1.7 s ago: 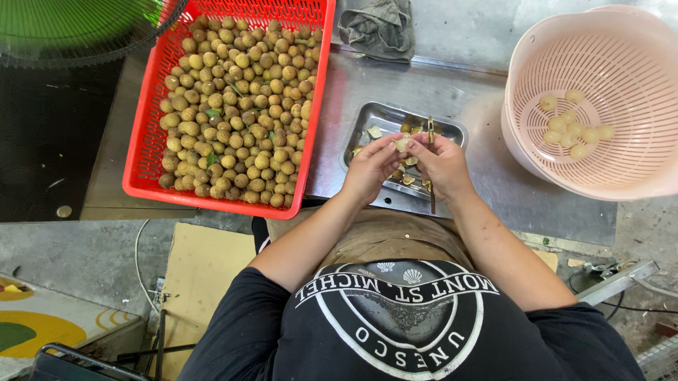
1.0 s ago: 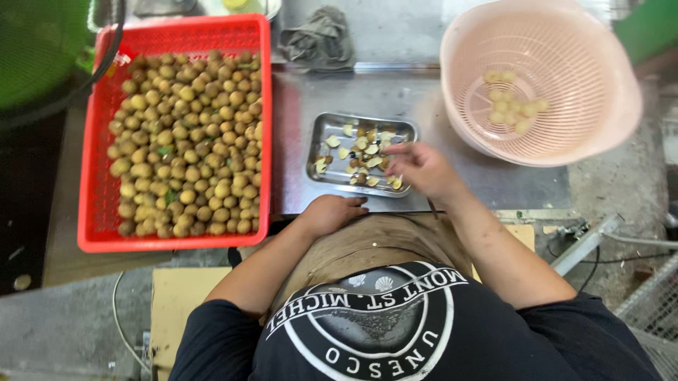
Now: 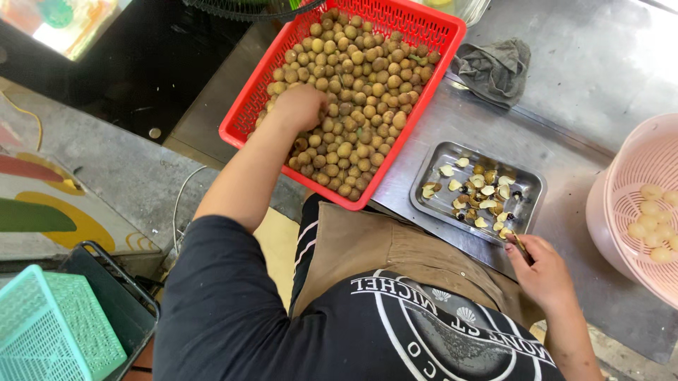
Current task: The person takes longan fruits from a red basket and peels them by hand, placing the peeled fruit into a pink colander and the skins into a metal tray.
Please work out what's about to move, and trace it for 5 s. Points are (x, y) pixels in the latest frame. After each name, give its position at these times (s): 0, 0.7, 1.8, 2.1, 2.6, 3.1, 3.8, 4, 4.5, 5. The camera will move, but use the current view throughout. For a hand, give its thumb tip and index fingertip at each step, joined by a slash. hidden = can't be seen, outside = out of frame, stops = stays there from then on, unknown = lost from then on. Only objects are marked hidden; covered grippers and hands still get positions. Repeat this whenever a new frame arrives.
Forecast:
thin brass pitting knife: (523, 251) (506, 200) (504, 208) (505, 206) (499, 208) (529, 232) (529, 233) (533, 231) (529, 228) (505, 236)
longan fruit: hidden (481, 183) (479, 184) (486, 186) (484, 190) (476, 195) (466, 197) (474, 192) (478, 196) (461, 193)
left hand: (305, 118)/(318, 111) (470, 180)/(491, 171) (473, 187)/(490, 176) (482, 191)/(496, 177) (478, 190)/(489, 182) (473, 197)/(479, 191) (464, 183)/(471, 202) (471, 182)/(476, 192) (475, 187)/(480, 185) (457, 177)/(469, 187)
right hand: (510, 245)/(512, 236) (506, 209)/(498, 173) (497, 210)/(496, 200) (498, 205)/(492, 198) (494, 207)/(494, 203) (491, 212)/(501, 212) (486, 216)/(488, 205) (487, 211)/(491, 203) (484, 209)/(488, 209) (478, 206)/(468, 216)

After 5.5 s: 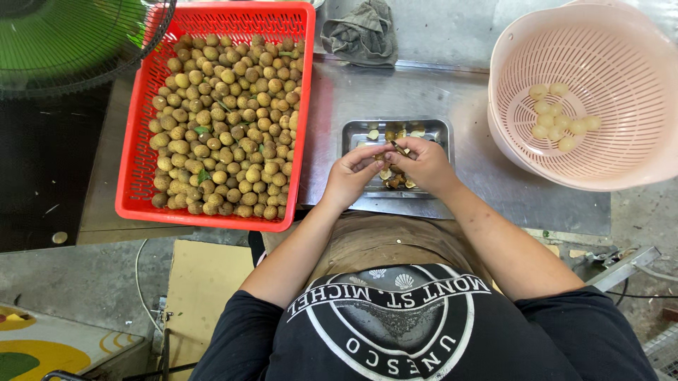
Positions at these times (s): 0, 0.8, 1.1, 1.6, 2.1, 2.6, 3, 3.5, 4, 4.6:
thin brass pitting knife: (409, 157) (403, 152) (392, 168) (406, 166) (406, 166) (407, 165) (408, 165) (444, 168) (417, 149) (398, 159)
longan fruit: (385, 158) (386, 149) (378, 165) (385, 168) (556, 108) hidden hidden hidden hidden hidden
longan fruit: hidden hidden hidden hidden hidden (242, 65) (361, 151) (373, 159) (388, 187) (370, 146)
left hand: (381, 164)/(385, 147) (375, 155)/(372, 137) (375, 169)/(369, 145) (383, 154)/(381, 142) (243, 94)/(250, 82) (252, 76)/(245, 54) (352, 153)/(367, 137) (368, 156)/(383, 148) (379, 181)/(392, 191) (368, 156)/(369, 138)
right hand: (389, 156)/(386, 151) (390, 156)/(390, 131) (386, 174)/(382, 162) (393, 170)/(392, 157) (565, 100)/(556, 104) (448, 165)/(437, 152) (391, 160)/(375, 131) (398, 174)/(371, 150) (409, 139)/(393, 126) (397, 161)/(391, 155)

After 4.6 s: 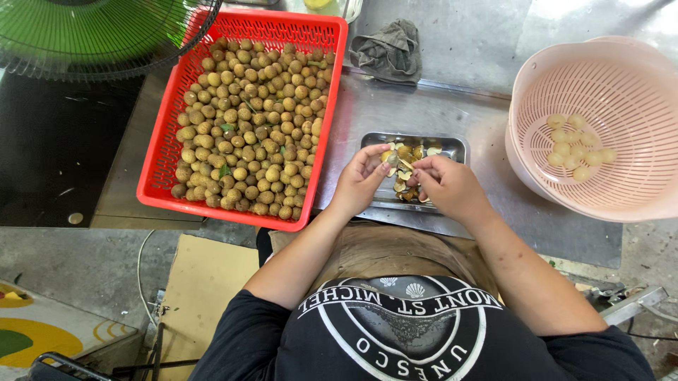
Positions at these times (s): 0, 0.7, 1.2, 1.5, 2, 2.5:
thin brass pitting knife: (417, 174) (413, 171) (447, 188) (450, 189) (416, 190) (416, 185)
longan fruit: (390, 159) (391, 160) (389, 171) (391, 178) (386, 183) (386, 177)
left hand: (388, 168)/(390, 151) (390, 166)/(393, 147) (379, 164)/(396, 175) (389, 173)/(394, 169) (387, 169)/(381, 186) (381, 163)/(387, 189)
right hand: (416, 175)/(410, 169) (407, 169)/(405, 163) (405, 183)/(413, 182) (411, 185)/(415, 186) (403, 190)/(401, 191) (403, 190)/(406, 198)

